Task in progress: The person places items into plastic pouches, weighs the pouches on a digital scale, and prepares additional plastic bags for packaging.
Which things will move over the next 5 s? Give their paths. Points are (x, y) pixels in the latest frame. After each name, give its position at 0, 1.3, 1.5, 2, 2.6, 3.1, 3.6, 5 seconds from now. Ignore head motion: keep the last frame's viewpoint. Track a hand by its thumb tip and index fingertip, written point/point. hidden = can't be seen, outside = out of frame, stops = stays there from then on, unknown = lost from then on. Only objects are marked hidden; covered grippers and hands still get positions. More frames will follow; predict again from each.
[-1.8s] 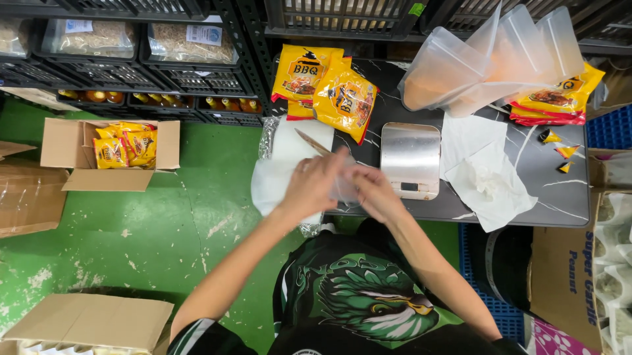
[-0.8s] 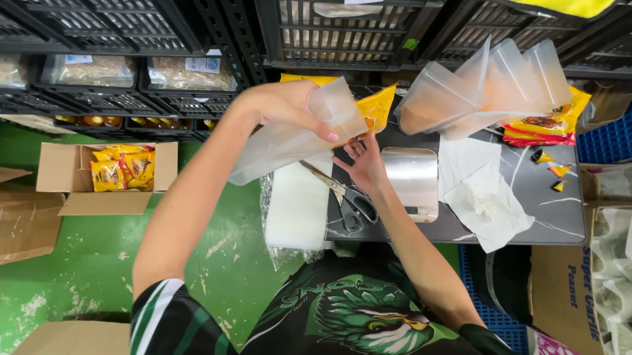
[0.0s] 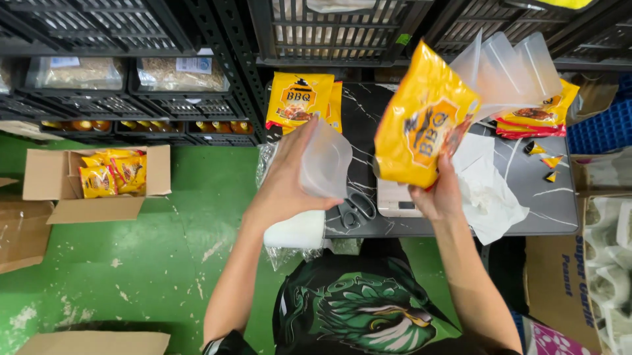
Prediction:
translucent plastic zip pouch: (324, 163) (354, 165) (353, 168) (340, 177) (343, 178) (337, 179) (333, 183) (350, 182)
yellow BBQ seasoning packet: (425, 118) (382, 126) (378, 126) (355, 137) (347, 141) (344, 144) (339, 155) (354, 160)
left hand: (342, 206)/(316, 115) (390, 170)/(324, 132) (388, 173)/(327, 139) (372, 180)/(310, 148) (376, 180)/(309, 150) (372, 178)/(303, 151) (367, 180)/(300, 158) (377, 181)/(317, 156)
right hand: (446, 144)/(418, 142) (407, 164)/(418, 118) (408, 167)/(413, 122) (394, 162)/(403, 147) (386, 159)/(393, 152) (384, 162)/(394, 154) (381, 167)/(390, 156) (396, 183)/(399, 153)

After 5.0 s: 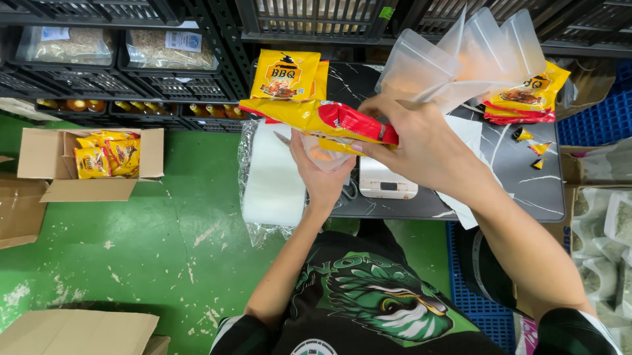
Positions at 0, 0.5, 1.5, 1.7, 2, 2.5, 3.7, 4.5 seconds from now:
translucent plastic zip pouch: (324, 154) (322, 156) (315, 148) (306, 142) (281, 123) (275, 117) (271, 109) (283, 110)
yellow BBQ seasoning packet: (318, 120) (322, 106) (306, 117) (299, 107) (316, 89) (311, 93) (276, 85) (291, 68)
left hand: (353, 154)/(291, 125) (353, 153)/(289, 125) (345, 149)/(281, 127) (333, 137)/(271, 117) (311, 117)/(241, 92) (304, 109)/(242, 81) (302, 108)/(234, 76) (315, 106)/(247, 71)
right hand: (360, 145)/(362, 114) (364, 149)/(374, 127) (354, 133)/(360, 124) (356, 123)/(358, 118) (342, 119)/(359, 115) (352, 108)/(358, 104) (338, 103)/(341, 106) (340, 99)/(370, 104)

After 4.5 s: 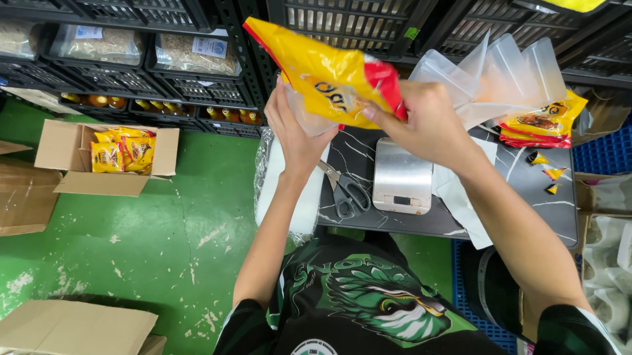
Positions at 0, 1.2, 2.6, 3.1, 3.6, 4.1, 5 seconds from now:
translucent plastic zip pouch: (309, 118) (322, 144) (326, 141) (296, 124) (305, 124) (314, 125) (324, 131)
yellow BBQ seasoning packet: (324, 79) (353, 81) (315, 99) (350, 104) (330, 111) (320, 84) (303, 77)
left hand: (339, 116)/(280, 79) (359, 142)/(289, 106) (358, 140)/(289, 114) (329, 115)/(270, 84) (336, 118)/(281, 86) (343, 125)/(279, 89) (356, 135)/(287, 106)
right hand: (368, 111)/(398, 118) (399, 114)/(445, 115) (354, 114)/(390, 113) (377, 125)/(404, 138) (373, 126)/(397, 130) (360, 102)/(404, 111) (345, 88)/(378, 89)

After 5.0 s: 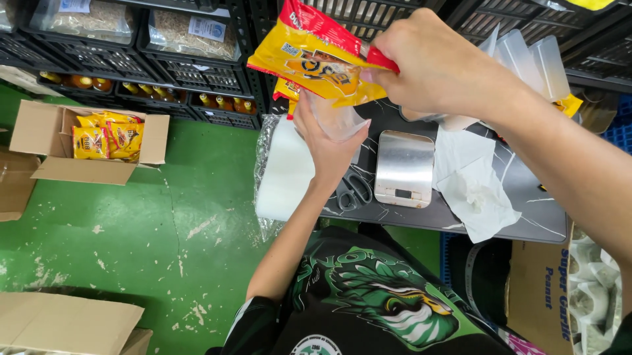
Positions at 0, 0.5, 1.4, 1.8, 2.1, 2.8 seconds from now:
translucent plastic zip pouch: (336, 119) (343, 113) (446, 150) (483, 141) (458, 150) (513, 149)
yellow BBQ seasoning packet: (322, 59) (350, 62) (532, 114) (517, 106) (495, 113) (564, 126)
left hand: (369, 124)/(300, 91) (372, 122)/(312, 77) (462, 185)/(432, 110) (498, 109)/(476, 122) (463, 108)/(453, 126) (537, 120)/(525, 127)
right hand: (365, 73)/(399, 75) (390, 88)/(428, 90) (534, 146)/(516, 146) (541, 133)/(509, 138) (549, 129)/(496, 138) (594, 159)/(573, 149)

